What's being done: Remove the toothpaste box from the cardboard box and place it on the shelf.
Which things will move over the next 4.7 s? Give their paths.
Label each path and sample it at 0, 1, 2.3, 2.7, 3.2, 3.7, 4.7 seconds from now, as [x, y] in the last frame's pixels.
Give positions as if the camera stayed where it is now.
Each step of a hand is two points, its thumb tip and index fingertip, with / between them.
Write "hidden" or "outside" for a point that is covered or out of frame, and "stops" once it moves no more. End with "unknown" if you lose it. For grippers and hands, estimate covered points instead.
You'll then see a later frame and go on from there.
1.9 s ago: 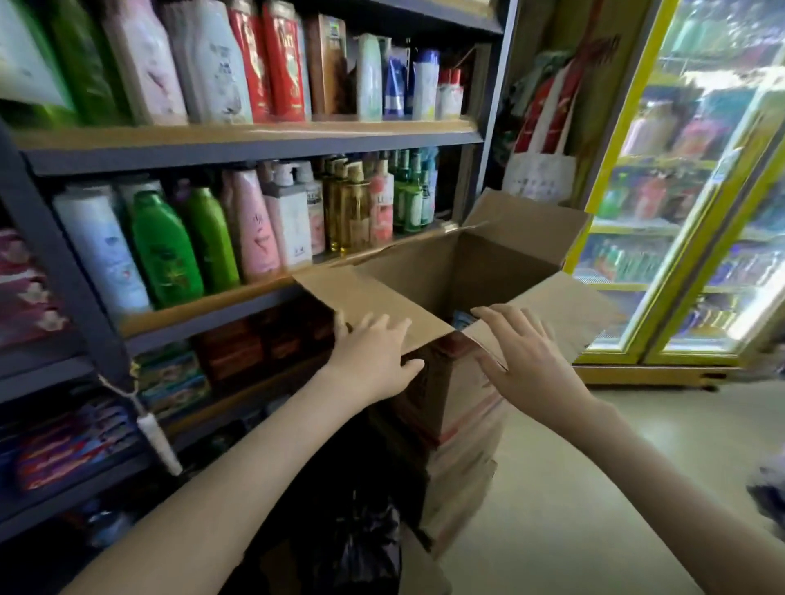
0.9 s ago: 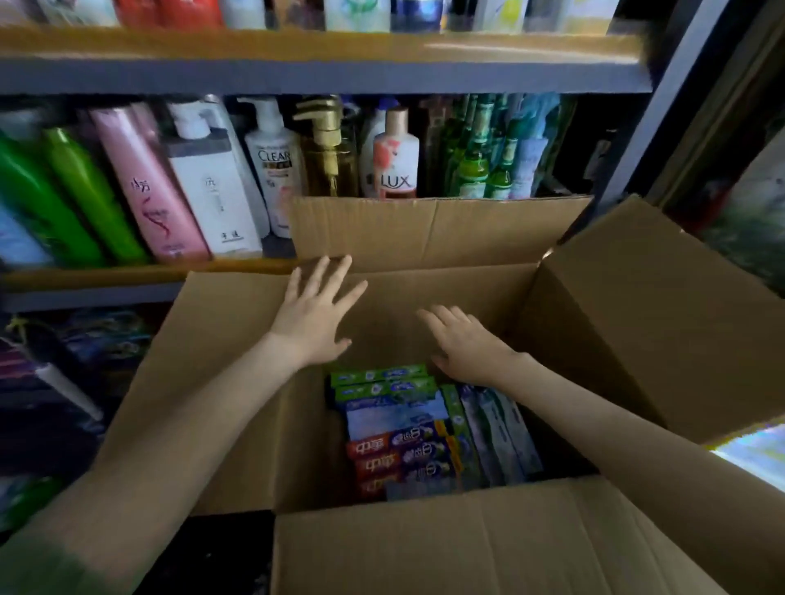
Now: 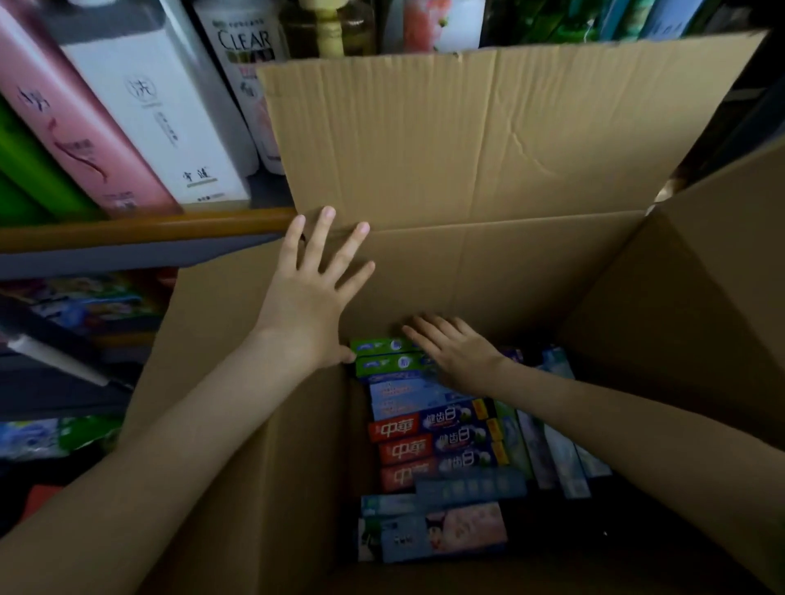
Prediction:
green and blue Crest toothpaste box: [386, 346] [449, 370] outside outside outside outside outside
green and blue Crest toothpaste box: [395, 363] [443, 339] outside outside outside outside outside
left hand: [364, 346]/[379, 251] [401, 310]/[386, 269] outside outside outside outside outside
right hand: [428, 374]/[407, 317] [455, 377]/[457, 346] outside outside outside outside outside

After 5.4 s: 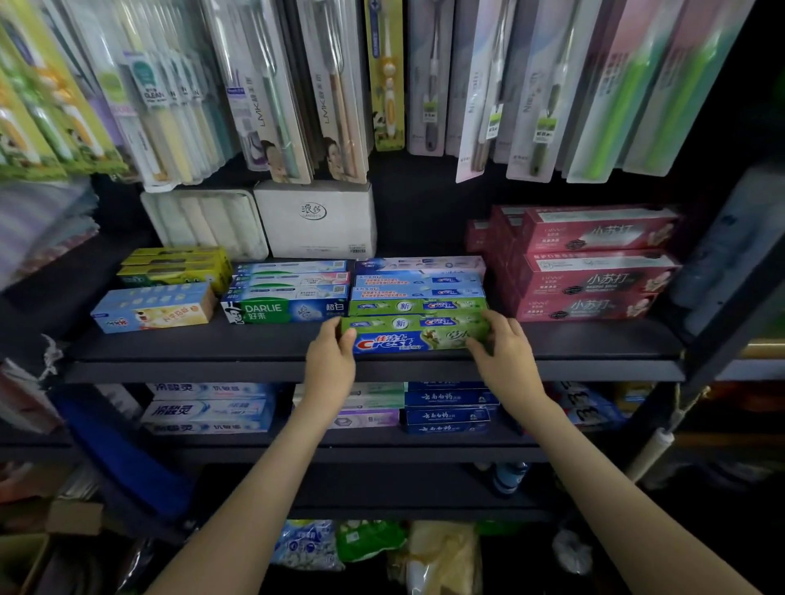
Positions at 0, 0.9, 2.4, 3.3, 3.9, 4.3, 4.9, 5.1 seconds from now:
green and blue Crest toothpaste box: [415, 334] [431, 334] stops
left hand: [349, 325]/[340, 317] [603, 395]/[593, 357] outside outside outside outside outside outside
right hand: [467, 336]/[482, 310] [625, 430]/[643, 392] outside outside outside outside outside outside

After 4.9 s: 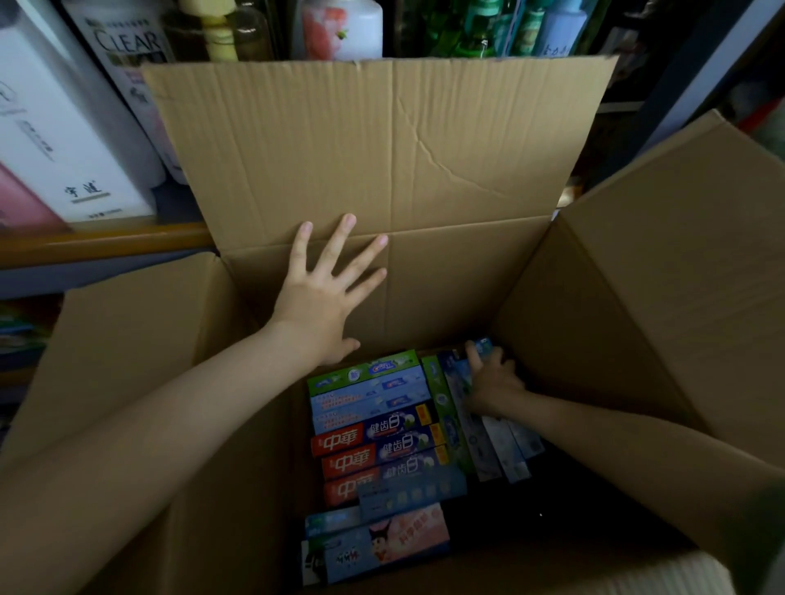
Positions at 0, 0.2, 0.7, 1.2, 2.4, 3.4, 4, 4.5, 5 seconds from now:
green and blue Darlie toothpaste box: [503, 436] [488, 425] [431, 542] hidden hidden outside outside outside hidden
green and blue Darlie toothpaste box: [521, 427] [504, 418] [459, 567] hidden hidden outside outside outside hidden
left hand: [367, 338]/[390, 259] [366, 338]/[389, 260] [411, 289]/[381, 283] [80, 594]/outside unknown
right hand: [468, 400]/[471, 340] [442, 397]/[448, 325] [449, 331]/[416, 262] [251, 442]/[196, 450] unknown

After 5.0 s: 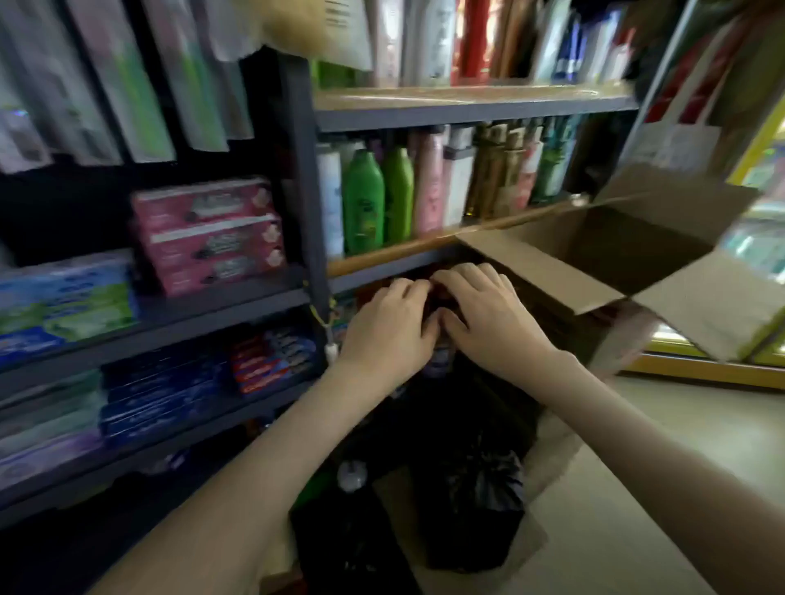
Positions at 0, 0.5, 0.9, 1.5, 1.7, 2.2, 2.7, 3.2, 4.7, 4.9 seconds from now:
blue and pink cartoon toothpaste box: hidden hidden hidden [590, 341] [590, 341] [590, 341] [590, 341] [579, 345] [703, 234] [682, 260]
blue and pink cartoon toothpaste box: hidden hidden hidden hidden [611, 332] [611, 332] [611, 332] [600, 335] [758, 179] [722, 211]
left hand: [439, 309]/[430, 286] [628, 284]/[607, 249] [600, 262]/[577, 234] [548, 247]/[538, 211] [534, 248]/[524, 210] [538, 271]/[523, 232] [536, 272]/[516, 236] [535, 274]/[512, 240] [667, 224]/[657, 240] [635, 248]/[638, 270]
right hand: [445, 313]/[436, 284] [660, 281]/[652, 256] [649, 238]/[638, 217] [579, 226]/[566, 200] [570, 231]/[560, 198] [563, 282]/[540, 251] [601, 335]/[560, 328] [604, 349]/[564, 344] [691, 222]/[660, 225] [658, 253]/[633, 254]

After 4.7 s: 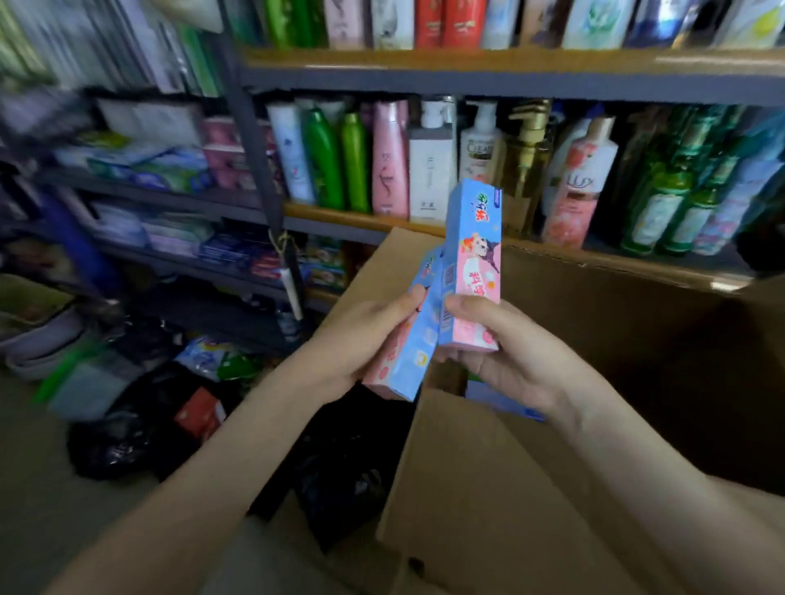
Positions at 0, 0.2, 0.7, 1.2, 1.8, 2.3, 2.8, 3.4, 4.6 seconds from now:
blue and pink cartoon toothpaste box: [408, 325] [324, 325] [82, 311] outside outside [3, 137] [35, 138] outside hidden
blue and pink cartoon toothpaste box: [472, 266] [366, 283] [62, 284] outside outside outside [32, 147] outside hidden
left hand: [428, 293]/[441, 318] [340, 289]/[349, 323] [110, 291]/[140, 303] outside/[32, 258] outside/[21, 189] [26, 175]/[26, 149] [66, 179]/[77, 163] [92, 197]/[101, 178] [482, 332]/[520, 272]
right hand: [443, 306]/[418, 289] [365, 316]/[356, 301] [109, 287]/[113, 276] outside outside/[10, 179] [37, 162]/[46, 143] [77, 163]/[82, 147] [86, 184]/[99, 173] [511, 345]/[544, 305]

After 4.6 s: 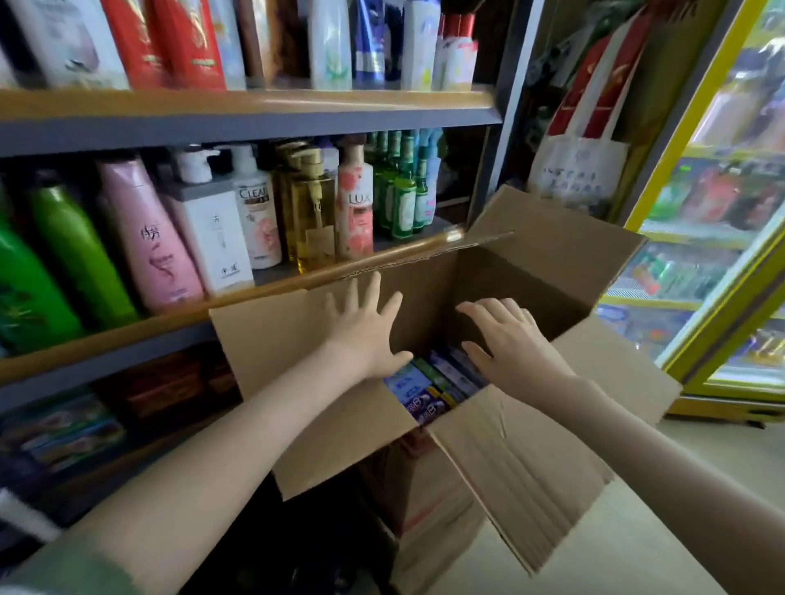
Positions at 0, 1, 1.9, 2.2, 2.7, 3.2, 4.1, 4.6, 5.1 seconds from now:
blue and pink Crest toothpaste box: hidden [467, 368] [467, 368] [467, 368] [467, 368] [465, 370] [581, 285] [461, 465] hidden
blue and pink Crest toothpaste box: hidden [488, 348] [488, 348] [488, 348] [488, 348] [477, 353] [625, 237] [576, 414] hidden
left hand: [411, 350]/[399, 285] [390, 308]/[376, 255] [379, 314]/[403, 272] [367, 302]/[406, 266] [364, 309]/[401, 274] [365, 304]/[403, 273] [470, 256]/[478, 290] [350, 408]/[347, 414] outside
right hand: [462, 339]/[456, 297] [424, 277]/[414, 233] [429, 343]/[418, 302] [439, 355]/[432, 315] [448, 389]/[435, 348] [442, 385]/[451, 346] [497, 251]/[474, 277] [370, 351]/[334, 386] outside

